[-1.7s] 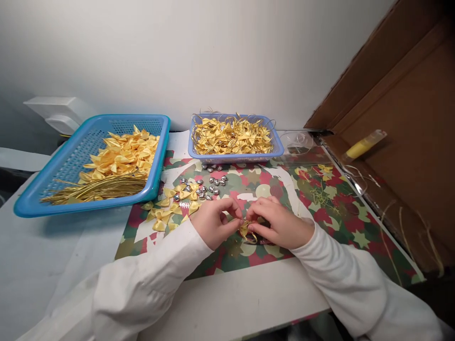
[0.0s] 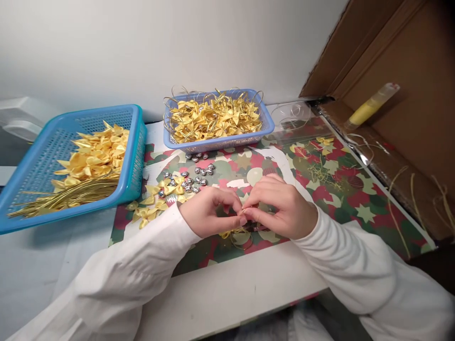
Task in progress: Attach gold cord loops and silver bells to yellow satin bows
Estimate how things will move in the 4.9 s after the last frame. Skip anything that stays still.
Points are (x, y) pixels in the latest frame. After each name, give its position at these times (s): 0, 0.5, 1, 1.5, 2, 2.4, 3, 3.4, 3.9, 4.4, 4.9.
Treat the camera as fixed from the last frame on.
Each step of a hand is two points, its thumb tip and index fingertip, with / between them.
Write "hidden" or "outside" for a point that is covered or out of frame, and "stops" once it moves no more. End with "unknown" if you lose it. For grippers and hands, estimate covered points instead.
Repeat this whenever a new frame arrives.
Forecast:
yellow satin bow with gold loop and silver bell: (229, 232) (228, 241) (226, 246) (222, 244) (222, 244) (221, 241) (222, 240) (222, 240) (221, 238) (220, 237) (231, 226)
left hand: (248, 221)/(243, 225) (246, 230)/(246, 228) (243, 227)/(243, 228) (241, 225)/(239, 224) (240, 223)/(240, 222) (237, 215)/(239, 218) (237, 208)/(236, 210) (237, 211)/(238, 214) (239, 207)/(237, 212) (237, 204)/(236, 208) (226, 191)/(225, 195)
right hand: (245, 208)/(248, 215) (251, 234)/(247, 232) (238, 231)/(239, 236) (237, 233)/(236, 236) (243, 236)/(240, 235) (233, 232)/(232, 238) (237, 237)/(237, 227) (240, 231)/(240, 235) (240, 227)/(238, 232) (239, 225)/(239, 228) (240, 224)/(241, 228)

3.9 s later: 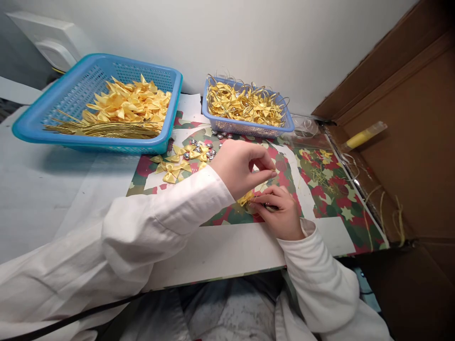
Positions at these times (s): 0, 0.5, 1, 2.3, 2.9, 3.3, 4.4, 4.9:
yellow satin bow with gold loop and silver bell: (246, 198) (247, 196) (247, 196) (249, 202) (249, 202) (249, 202) (259, 183) (256, 182)
pink thread snips: hidden hidden hidden (284, 206) (268, 211) (296, 206) (275, 172) (292, 164)
left hand: (273, 172)/(270, 176) (276, 167)/(273, 171) (277, 151)/(274, 155) (269, 151)/(261, 151) (271, 151)/(263, 152) (273, 147)/(263, 151) (257, 177)/(245, 186) (252, 176)/(240, 184)
right hand: (253, 201)/(251, 204) (252, 199)/(252, 202) (253, 198)/(253, 202) (291, 213)/(286, 204) (271, 217)/(271, 216) (271, 211)/(295, 219) (268, 178)/(271, 183) (282, 167)/(285, 177)

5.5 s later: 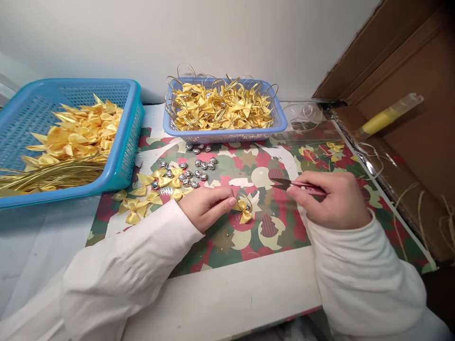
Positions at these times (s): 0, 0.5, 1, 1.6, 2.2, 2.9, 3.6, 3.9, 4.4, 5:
yellow satin bow with gold loop and silver bell: (243, 208) (244, 211) (245, 210) (244, 208) (246, 205) (249, 200) (252, 206) (248, 216) (245, 207) (246, 199)
pink thread snips: (297, 187) (261, 205) (260, 205) (265, 180) (276, 180) stops
left hand: (234, 200)/(224, 213) (235, 199)/(226, 213) (236, 199)/(225, 213) (240, 208)/(241, 202) (239, 201)/(236, 208) (239, 208)/(241, 214) (243, 209)/(243, 215) (248, 211)/(244, 205) (252, 202)/(236, 203) (246, 210)/(244, 211)
right hand: (284, 192)/(293, 200) (253, 208)/(277, 213) (256, 205)/(279, 214) (265, 186)/(269, 176) (259, 202)/(255, 210) (257, 209)/(260, 207) (263, 206)/(271, 224) (259, 214)/(265, 226) (260, 207)/(265, 217) (260, 206)/(257, 215)

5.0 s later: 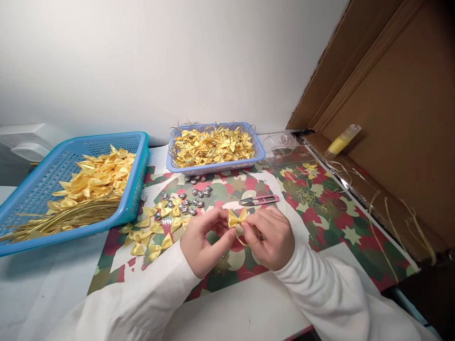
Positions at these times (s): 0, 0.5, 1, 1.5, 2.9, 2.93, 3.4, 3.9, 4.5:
yellow satin bow with gold loop and silver bell: (237, 220) (237, 219) (237, 219) (231, 229) (239, 221) (239, 222) (239, 227) (236, 231) (241, 228)
left hand: (236, 229)/(235, 230) (231, 222)/(227, 241) (230, 228)/(232, 230) (231, 224)/(229, 224) (228, 226)/(231, 230) (228, 226)/(231, 230) (236, 227)/(231, 232) (241, 233)/(230, 228) (242, 229)/(233, 229)
right hand: (247, 224)/(246, 233) (244, 226)/(243, 229) (248, 222)/(245, 231) (242, 228)/(238, 234) (242, 224)/(241, 225) (242, 224)/(241, 226) (246, 230)/(252, 241) (243, 232)/(246, 242) (258, 202)/(263, 201)

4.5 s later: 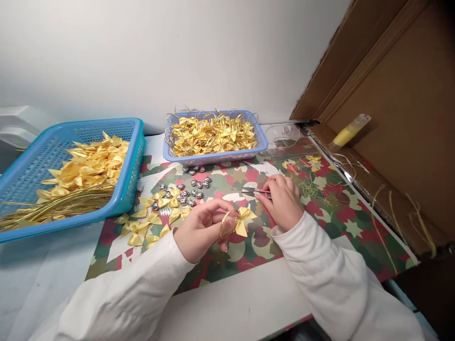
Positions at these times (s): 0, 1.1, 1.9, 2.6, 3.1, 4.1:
yellow satin bow with gold loop and silver bell: (242, 220) (238, 212) (234, 209) (236, 216) stops
pink thread snips: (260, 192) (252, 210) (264, 212) (255, 215) (252, 216) (261, 207)
left hand: (243, 221)/(233, 220) (226, 220)/(237, 223) (236, 209)/(226, 213) (233, 221)/(240, 207) (230, 219)/(237, 209) (227, 215)/(236, 208)
right hand: (258, 194)/(263, 193) (258, 213)/(256, 215) (261, 213)/(262, 211) (250, 219)/(257, 211) (250, 221)/(254, 213) (257, 210)/(265, 205)

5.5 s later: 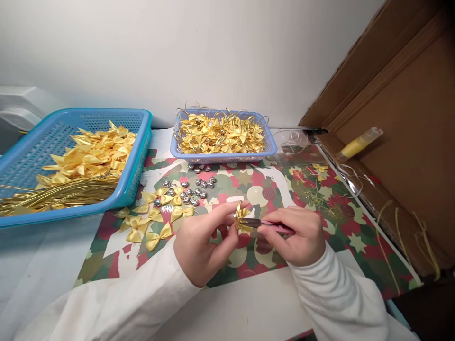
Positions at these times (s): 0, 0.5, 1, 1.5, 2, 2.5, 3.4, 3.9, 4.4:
pink thread snips: (267, 225) (284, 209) (280, 210) (266, 225) (274, 219) (272, 192) (266, 207) (270, 209) (275, 211)
left hand: (232, 226)/(247, 208) (229, 226)/(242, 209) (231, 217)/(233, 208) (232, 225)/(237, 215) (232, 227)/(238, 215) (233, 217)/(242, 197) (204, 151)/(204, 148) (202, 207)/(204, 207) (168, 252)/(167, 239)
right hand: (258, 225)/(264, 227) (276, 209)/(280, 214) (275, 211)/(276, 216) (261, 227)/(267, 229) (271, 221)/(275, 224) (276, 194)/(274, 211) (265, 209)/(264, 203) (261, 204)/(259, 181) (226, 221)/(226, 220)

